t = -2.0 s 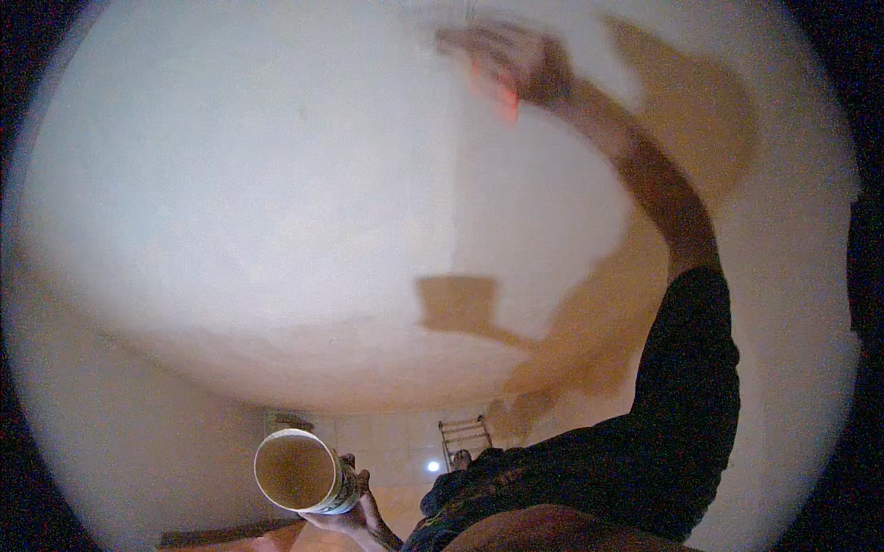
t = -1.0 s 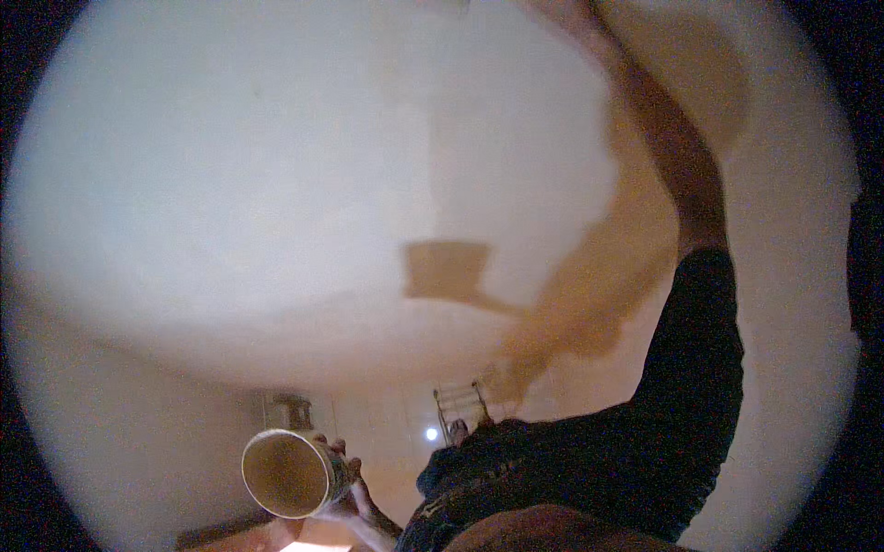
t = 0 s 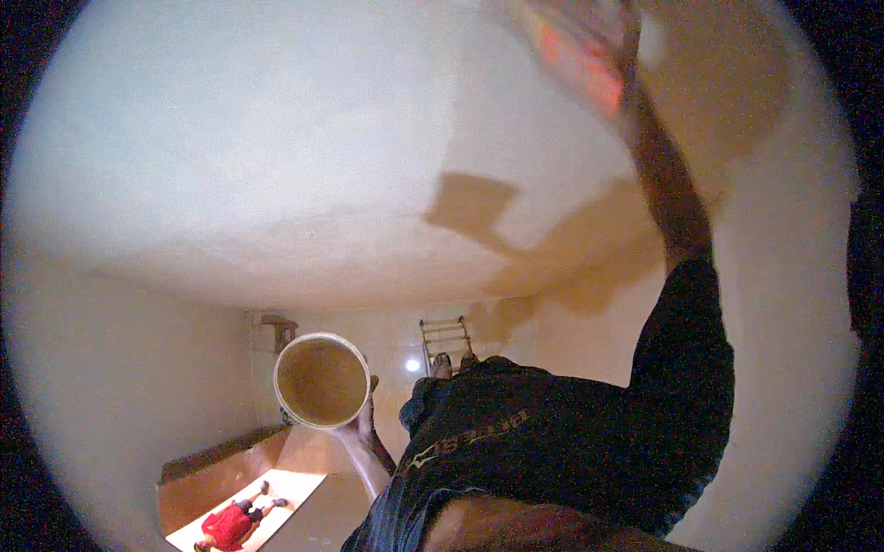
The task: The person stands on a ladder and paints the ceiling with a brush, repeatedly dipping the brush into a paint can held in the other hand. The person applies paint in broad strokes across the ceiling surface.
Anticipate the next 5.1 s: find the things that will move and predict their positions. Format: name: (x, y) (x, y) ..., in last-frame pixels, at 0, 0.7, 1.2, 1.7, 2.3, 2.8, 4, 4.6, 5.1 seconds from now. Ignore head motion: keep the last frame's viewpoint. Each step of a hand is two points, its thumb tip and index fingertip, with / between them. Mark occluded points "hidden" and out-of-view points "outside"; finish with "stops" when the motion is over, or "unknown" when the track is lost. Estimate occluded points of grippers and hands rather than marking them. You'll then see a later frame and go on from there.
white paint can with dark label: (322, 381) (355, 358) (390, 299) (411, 284) (409, 275) (410, 280) (409, 281) (405, 293) (412, 294)
paintbrush with orange-tipped handle: (559, 41) (470, 300) (453, 260) (426, 275) (441, 258) (446, 280) (437, 290) (414, 283) (438, 308)
left hand: (298, 401)/(318, 357) (316, 375)/(332, 345) (350, 319)/(368, 298) (375, 291)/(392, 272) (371, 284)/(394, 264) (367, 289)/(391, 268) (365, 289)/(391, 268) (361, 302)/(386, 279) (367, 297)/(392, 281)
right hand: (506, 13)/outside (477, 299)/(468, 283) (493, 276)/(478, 258) (443, 277)/(441, 273) (483, 258)/(467, 245) (464, 285)/(467, 274) (466, 292)/(457, 280) (441, 288)/(429, 276) (457, 308)/(453, 296)

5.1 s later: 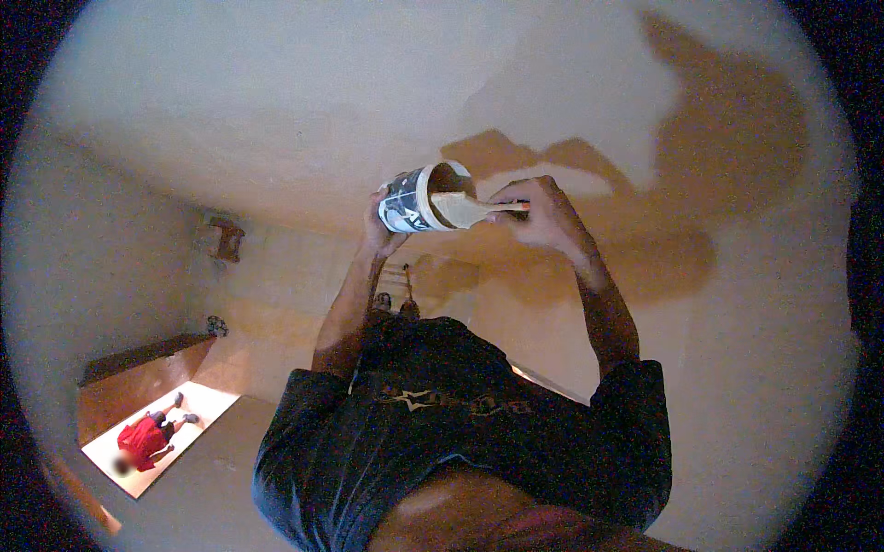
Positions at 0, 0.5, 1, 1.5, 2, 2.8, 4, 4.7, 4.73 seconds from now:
white paint can with dark label: (427, 197) (426, 197) (412, 220) (404, 234) (403, 222) (416, 204) (405, 210) (394, 227) (394, 231)
paintbrush with orange-tipped handle: (475, 210) (500, 182) (609, 102) (604, 129) (621, 70) hidden hidden (667, 72) (641, 83)
left hand: (379, 188)/(408, 179) (383, 197)/(409, 189) (367, 222)/(393, 210) (353, 239)/(384, 225) (347, 230)/(376, 211) (351, 211)/(383, 191) (356, 219)/(376, 197) (353, 241)/(368, 219) (355, 242)/(367, 222)
right hand: (497, 213)/(494, 201) (518, 211)/(515, 197) (628, 132)/(626, 112) (621, 143)/(629, 133) (627, 81)/(634, 71) unknown

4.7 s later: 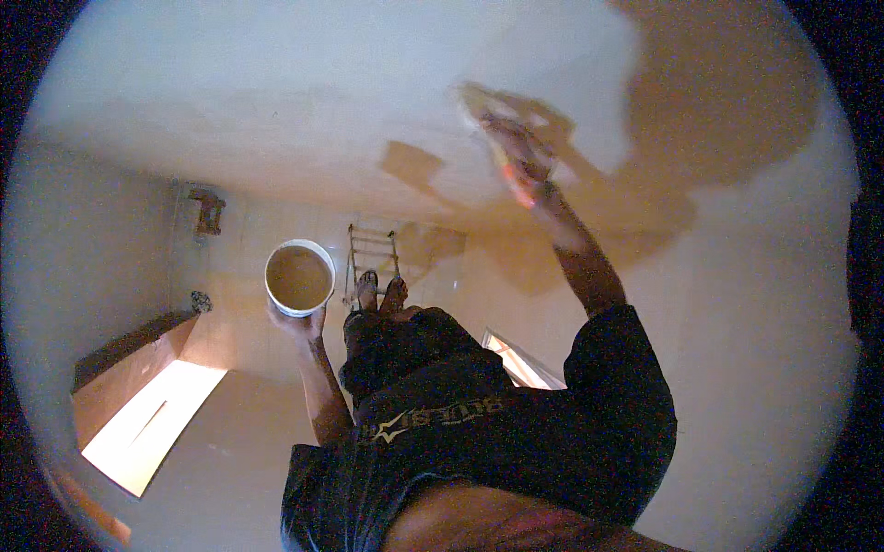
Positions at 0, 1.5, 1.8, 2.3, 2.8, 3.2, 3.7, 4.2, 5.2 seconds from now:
white paint can with dark label: (300, 277) (283, 246) (283, 253) (283, 263) (273, 265) (284, 286) (288, 294) (287, 310) (326, 254)
paintbrush with orange-tipped handle: (493, 141) hidden outside outside (540, 61) (484, 121) (521, 100) (421, 148) (629, 51)
left hand: (270, 296)/(280, 271) (261, 272)/(275, 239) (263, 278)/(268, 244) (267, 288)/(276, 254) (255, 292)/(263, 256) (266, 309)/(280, 270) (268, 310)/(284, 273) (269, 312)/(286, 283) (309, 258)/(338, 227)

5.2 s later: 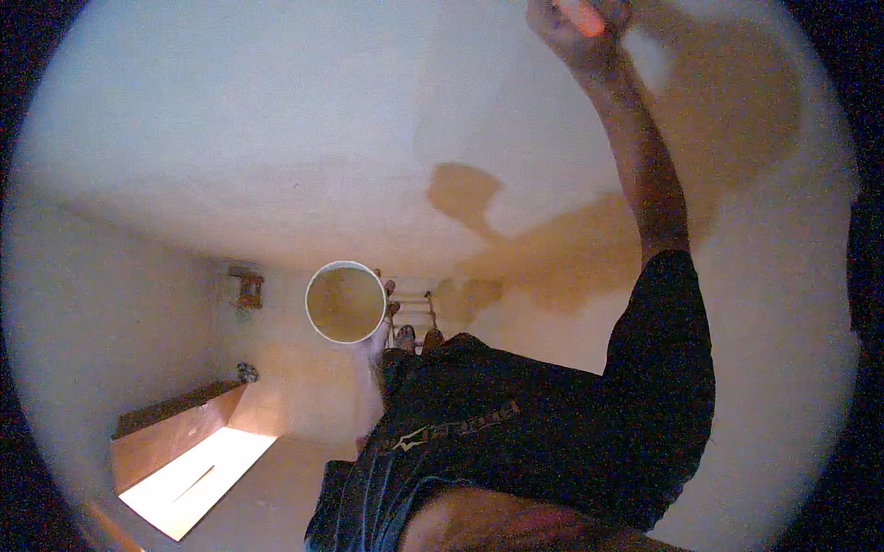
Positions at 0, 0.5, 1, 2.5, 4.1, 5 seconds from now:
white paint can with dark label: (345, 302) (374, 302) (383, 299) (364, 346) (346, 374) (315, 421)
paintbrush with orange-tipped handle: (573, 10) (415, 160) hidden hidden hidden (431, 264)
left hand: (328, 307)/(356, 275) (357, 305)/(389, 285) (356, 304)/(388, 283) (315, 352)/(351, 324) (311, 382)/(341, 358) (296, 424)/(325, 394)
right hand: outside (416, 168)/(404, 165) unknown

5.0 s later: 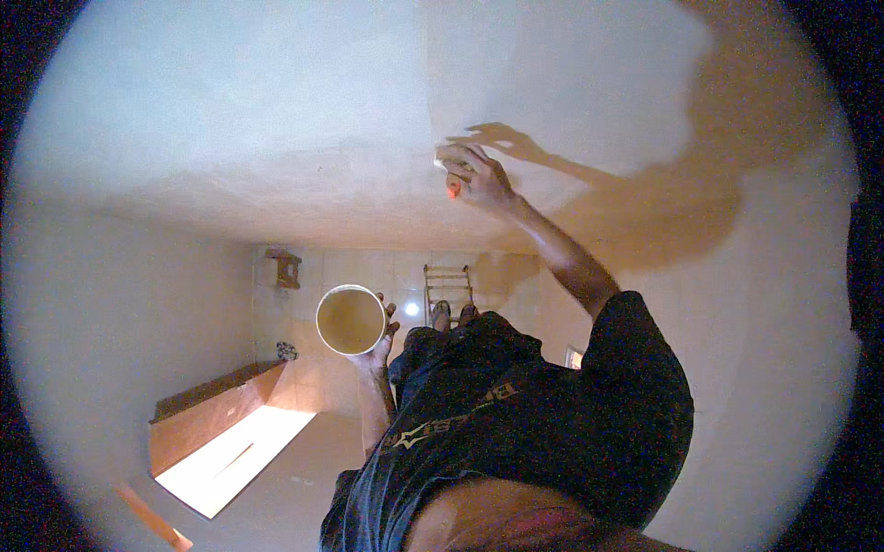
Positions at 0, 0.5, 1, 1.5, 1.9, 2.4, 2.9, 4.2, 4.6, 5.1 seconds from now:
white paint can with dark label: (351, 320) (351, 309) (364, 273) (360, 271) (359, 271) (351, 276) (350, 277) (335, 276) stops
paintbrush with orange-tipped handle: (452, 168) (457, 216) (490, 15) (454, 131) (453, 24) (442, 133) (426, 73) (430, 120) (447, 102) (559, 133)
left hand: (333, 324)/(361, 294) (331, 315)/(361, 285) (346, 279)/(379, 252) (342, 279)/(372, 251) (342, 278)/(370, 250) (335, 282)/(359, 254) (337, 280)/(366, 252) (327, 280)/(354, 254) stops
right hand: (458, 176)/(444, 163) (476, 210)/(459, 209) (490, 31)/(482, 47) (449, 128)/(448, 143) (451, 33)/(444, 53) (439, 126)/(434, 148) (423, 83)/(423, 100) (428, 116)/(418, 130) (447, 113)/(442, 128) (514, 153)/(512, 159)

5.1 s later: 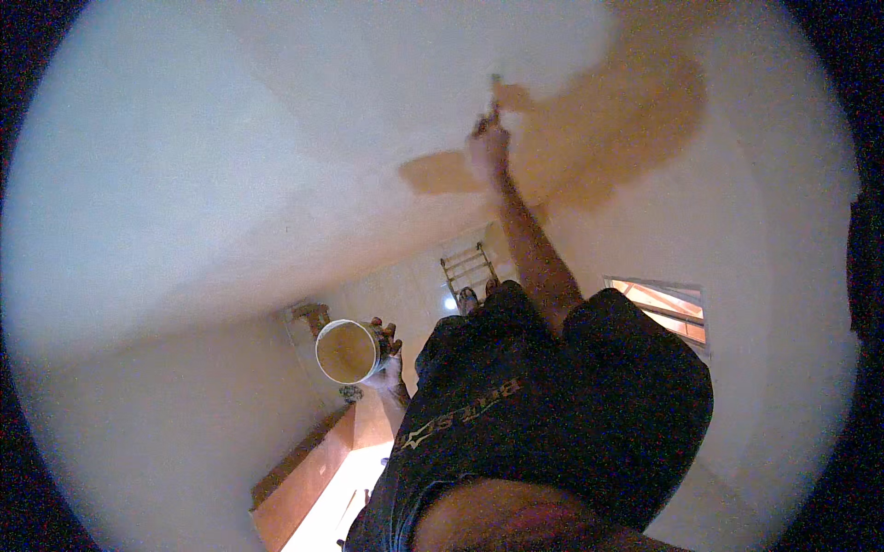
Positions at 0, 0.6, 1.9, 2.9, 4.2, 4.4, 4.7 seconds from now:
white paint can with dark label: (349, 352) (346, 360) (341, 338) (352, 328) (294, 361) (274, 325) (277, 296)
paintbrush with orange-tipped handle: (495, 108) (557, 102) (443, 131) (439, 246) (189, 386) (210, 332) (242, 310)
left hand: (340, 359)/(359, 324) (339, 365)/(354, 330) (334, 334)/(350, 300) (338, 343)/(363, 306) (281, 381)/(288, 344) (256, 361)/(263, 324) (255, 330)/(262, 293)
right hand: (460, 151)/(462, 157) (539, 117)/(540, 111) (451, 145)/(448, 130) (458, 267)/(452, 254) (233, 406)/(227, 383) (234, 335)/(214, 318) (252, 292)/(243, 287)

